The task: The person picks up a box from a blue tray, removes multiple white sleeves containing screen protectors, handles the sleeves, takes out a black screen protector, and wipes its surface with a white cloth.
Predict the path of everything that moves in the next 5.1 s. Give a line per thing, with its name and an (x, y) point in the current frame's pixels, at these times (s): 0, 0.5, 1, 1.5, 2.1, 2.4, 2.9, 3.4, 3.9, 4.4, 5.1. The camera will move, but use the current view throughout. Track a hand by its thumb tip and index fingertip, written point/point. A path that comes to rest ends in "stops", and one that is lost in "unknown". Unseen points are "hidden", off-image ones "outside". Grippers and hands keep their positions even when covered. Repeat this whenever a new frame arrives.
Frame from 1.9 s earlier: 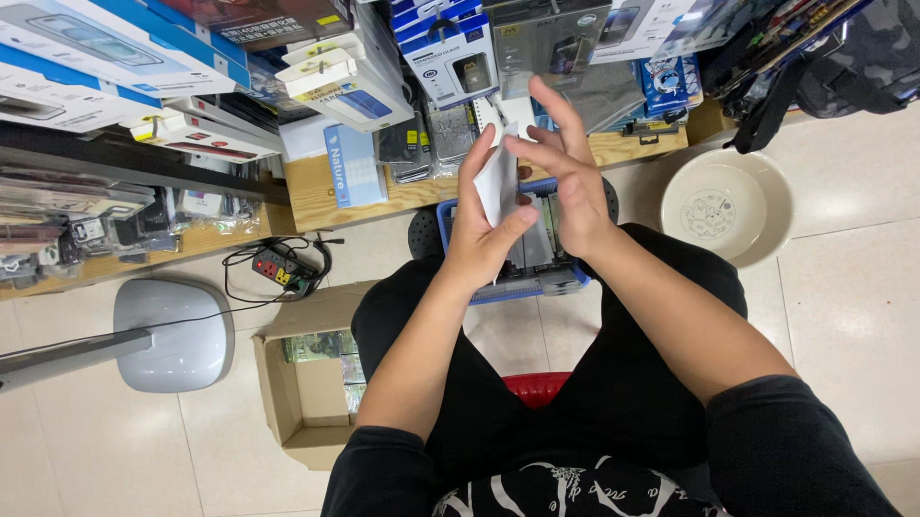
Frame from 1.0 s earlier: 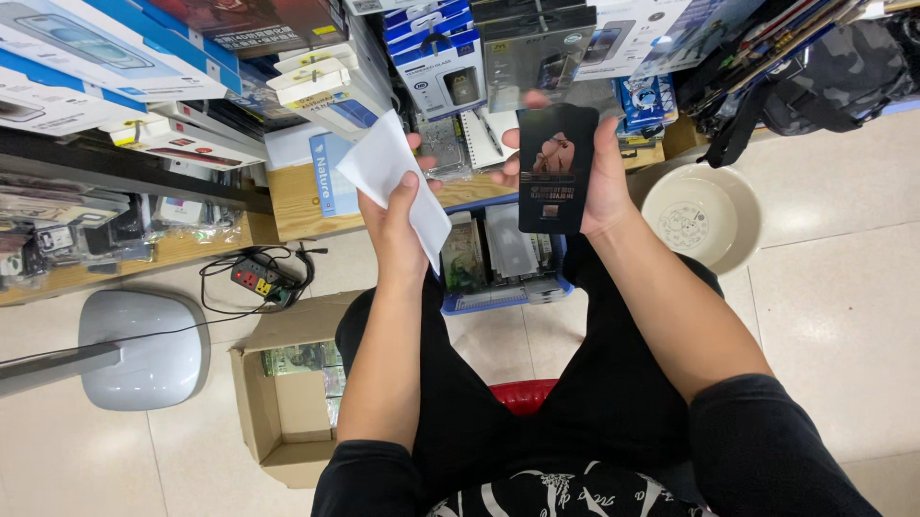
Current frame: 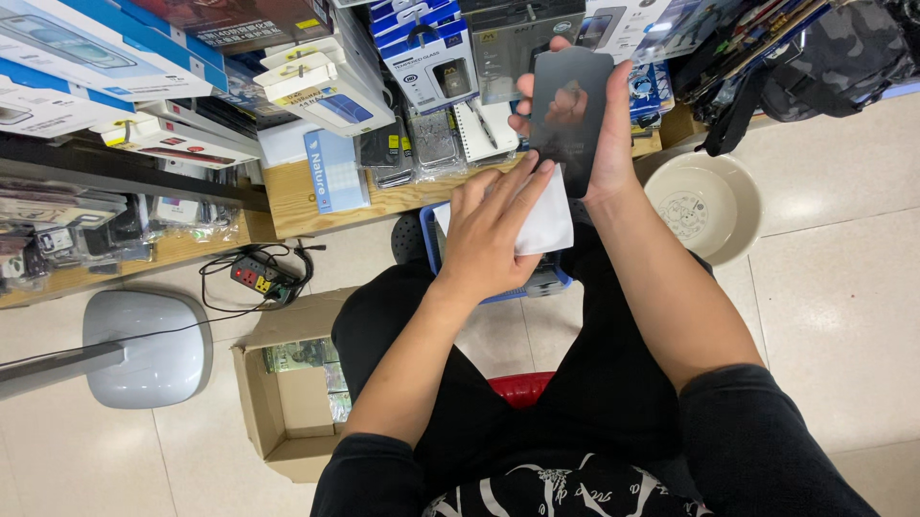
white paper sleeve: (535, 220) (524, 204) (546, 220) (567, 228) (499, 187) (541, 218) (539, 228) (420, 156) (421, 152) (431, 158) (441, 178)
black screen protector: (569, 121) (548, 136) (562, 120) (545, 129) (527, 154) (527, 136) (583, 110) (560, 141) (549, 140) (550, 141) (543, 146)
left hand: (531, 238)/(546, 169) (526, 215)/(535, 154) (533, 239)/(551, 172) (558, 238)/(581, 181) (499, 208)/(489, 135) (529, 237)/(541, 167) (536, 253)/(543, 181) (437, 188)/(417, 120) (438, 185)/(421, 117) (445, 184)/(432, 120) (451, 176)/(438, 124)
right hand: (632, 66)/(554, 48) (592, 98)/(520, 81) (627, 64)/(549, 48) (604, 89)/(526, 65) (565, 112)/(494, 95) (579, 103)/(505, 84) (658, 57)/(576, 33) (629, 89)/(538, 67) (608, 87)/(526, 65) (611, 86)/(528, 66) (600, 99)/(518, 68)

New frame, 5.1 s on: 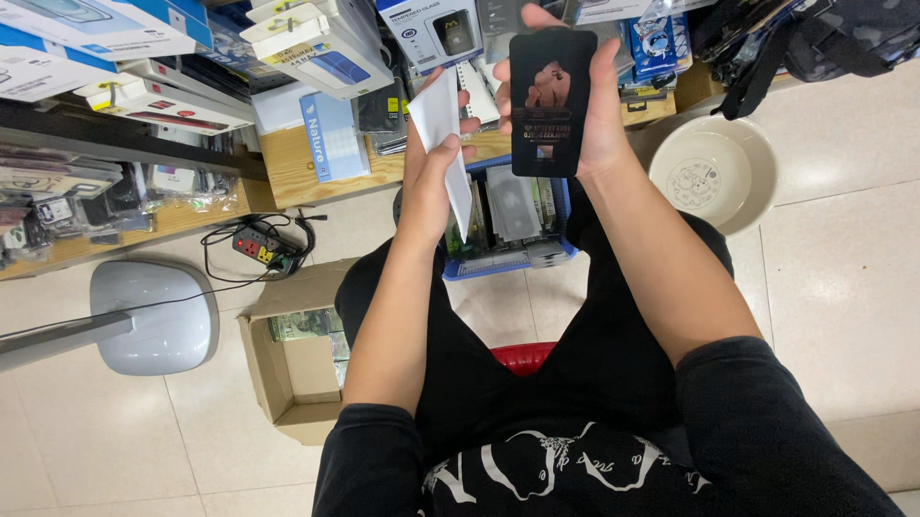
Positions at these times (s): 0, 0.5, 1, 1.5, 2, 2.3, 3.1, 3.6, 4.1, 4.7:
white paper sleeve: (441, 139) (476, 138) (465, 236) (463, 241) (463, 235) (461, 233) (464, 241) (475, 248) (487, 178) (497, 191)
black screen protector: (551, 103) (499, 115) (463, 148) (458, 151) (452, 142) (446, 138) (463, 152) (492, 166) (572, 101) (603, 62)
left hand: (452, 137)/(438, 80) (503, 140)/(476, 80) (419, 145)/(485, 100) (417, 146)/(481, 98) (411, 134)/(467, 87) (405, 131)/(460, 89) (421, 146)/(491, 116) (449, 154)/(519, 135) (476, 146)/(484, 119) (507, 165)/(490, 165)
right hand: (614, 49)/(524, 15) (485, 115)/(512, 29) (541, 64)/(527, 58) (554, 85)/(573, 124) (555, 82)/(576, 106) (538, 69)/(556, 104) (531, 78)/(554, 113) (546, 114)/(492, 36) (650, 45)/(575, 6) outside

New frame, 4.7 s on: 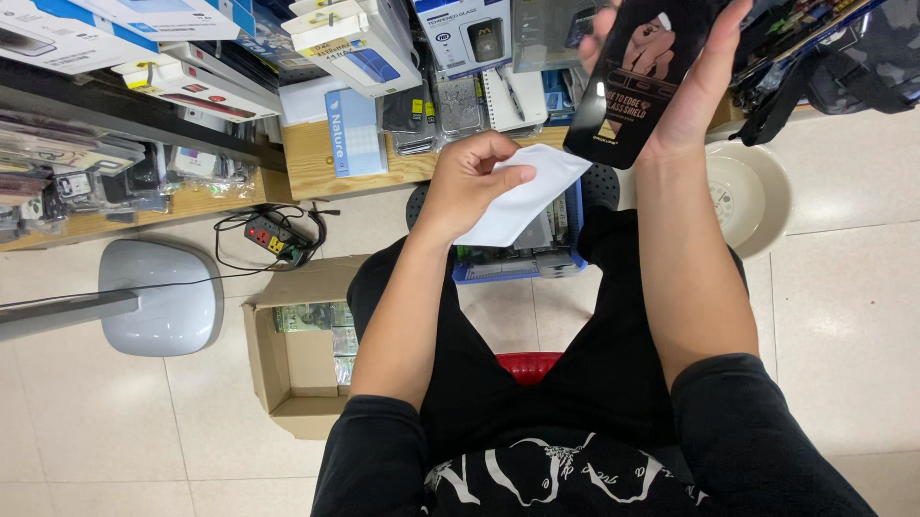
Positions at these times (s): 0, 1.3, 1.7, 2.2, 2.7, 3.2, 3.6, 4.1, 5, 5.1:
white paper sleeve: (520, 197) (523, 161) (491, 136) (488, 118) (490, 111) (479, 105) (473, 103) (498, 137) (510, 92) (515, 89)
black screen protector: (638, 78) (522, 102) hidden hidden hidden hidden hidden hidden hidden hidden
left hand: (533, 171)/(516, 170) (513, 144)/(501, 143) (478, 126)/(472, 122) (467, 115)/(468, 103) (460, 114)/(468, 119) (446, 112)/(456, 100) (450, 118)/(417, 93) (478, 130)/(441, 140) (443, 107)/(429, 99) (449, 133)/(404, 60)
right hand: (746, 11)/outside (575, 77)/(541, 67) (524, 113)/(536, 107) (518, 107)/(523, 102) (522, 100)/(524, 100) (508, 126)/(508, 129) (518, 119)/(527, 114) (536, 117)/(553, 115) (564, 83)/(569, 74) (569, 77)/(583, 45)

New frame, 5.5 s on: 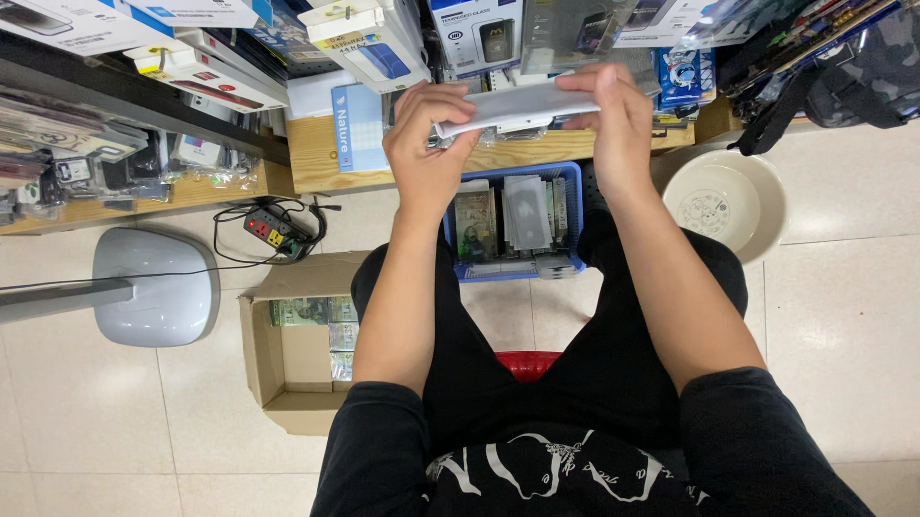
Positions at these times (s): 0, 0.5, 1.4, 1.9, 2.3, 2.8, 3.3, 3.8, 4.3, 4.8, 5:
white paper sleeve: (517, 109) (520, 118) (509, 118) (460, 91) (489, 106) (487, 173) (477, 225) stops
white paper sleeve: (526, 213) (526, 213) (526, 213) (526, 213) (526, 213) (526, 213) (526, 213) (526, 213) (526, 213) (525, 201) (521, 170)
left hand: (482, 117)/(465, 121) (483, 122)/(451, 93) (484, 113)/(389, 70) (458, 105)/(455, 89) (481, 117)/(486, 96) (423, 98)/(406, 77) (445, 97)/(443, 84) (467, 98)/(468, 88) (465, 97)/(471, 89) (426, 84)/(428, 93) (416, 115)/(419, 110)
right hand: (607, 74)/(560, 85) (559, 106)/(568, 103) (537, 113)/(561, 116) (469, 184)/(490, 151) (514, 126)/(523, 134) (504, 180)/(499, 175) (491, 234)/(493, 235) (530, 231)/(560, 208) (558, 233)/(556, 233) (552, 217)/(549, 217) (542, 186)/(539, 186)

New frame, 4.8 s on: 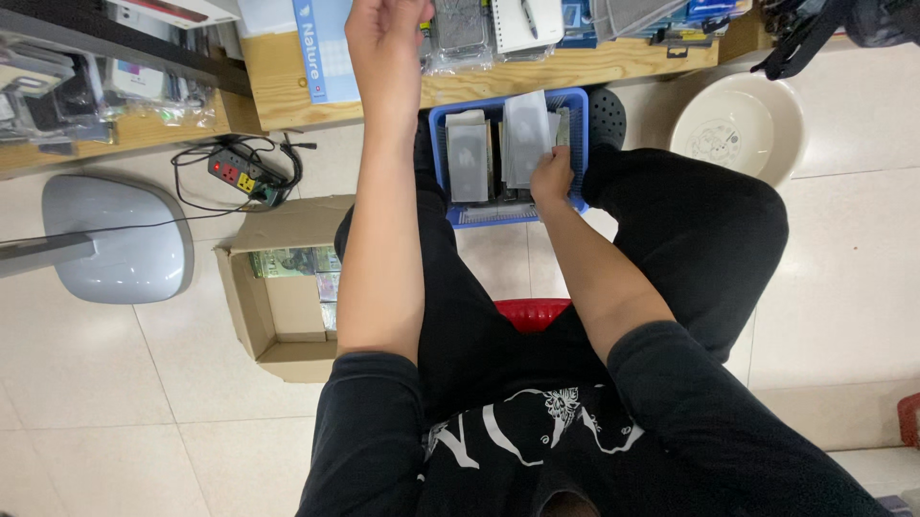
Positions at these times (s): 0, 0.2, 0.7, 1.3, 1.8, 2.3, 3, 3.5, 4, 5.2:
white paper sleeve: (528, 138) (529, 100) (600, 59) (516, 22) (515, 38) (524, 48) (532, 43) (547, 82) (641, 168) (606, 205)
black screen protector: hidden hidden hidden hidden hidden hidden outside outside (651, 43) (637, 80)
left hand: outside/(420, 1) (400, 32)/(404, 25) (414, 63)/(414, 59) (487, 20)/(496, 20) (493, 34)/(492, 31) (500, 35)/(494, 36) (510, 39)/(507, 40) (514, 47)/(514, 45) (576, 140)/(593, 122) (534, 107)/(580, 114)
right hand: (552, 154)/(549, 154) (546, 120)/(542, 120) (599, 82)/(592, 72) (533, 70)/(519, 53) (515, 129)/(513, 127) (511, 140)/(508, 123) (508, 122)/(506, 112) (560, 107)/(552, 74) (720, 57)/outside outside

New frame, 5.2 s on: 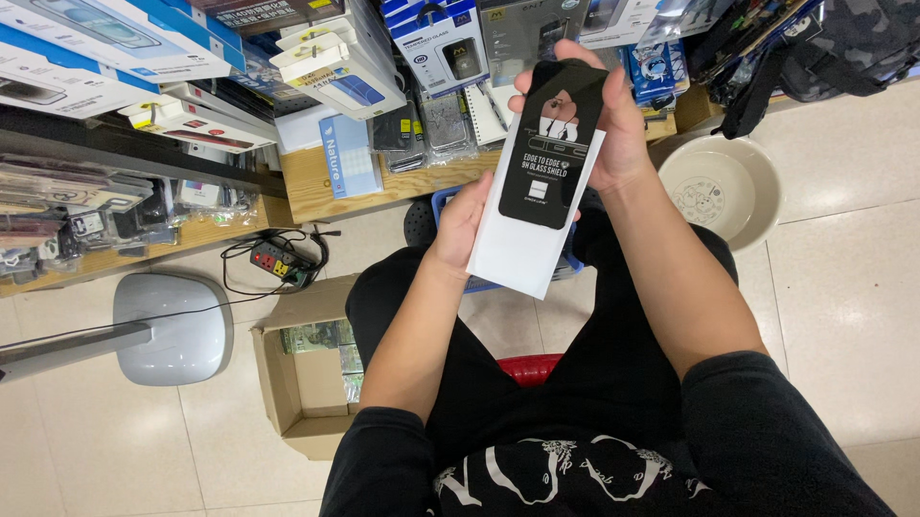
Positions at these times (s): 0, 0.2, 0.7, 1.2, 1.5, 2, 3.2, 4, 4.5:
white paper sleeve: (523, 237) (523, 245) (516, 248) (507, 247) (511, 242) (518, 239) (539, 195) (532, 179) (508, 219)
black screen protector: (553, 145) (543, 159) (524, 182) (514, 175) (517, 169) (521, 164) (548, 126) (552, 109) (511, 168)
left hand: (487, 175)/(526, 176) (488, 174)/(553, 167) (490, 175)/(554, 174) (481, 169)/(542, 156) (485, 165)/(543, 149) (489, 163)/(542, 150) (514, 124)/(565, 118) (518, 114)/(561, 118) (497, 159)/(530, 169)
right hand: (615, 74)/(559, 52) (600, 88)/(545, 66) (562, 126)/(514, 103) (555, 116)/(540, 104) (552, 106)/(541, 102) (557, 101)/(547, 92) (592, 61)/(581, 44) (597, 51)/(585, 48) (541, 117)/(535, 115)

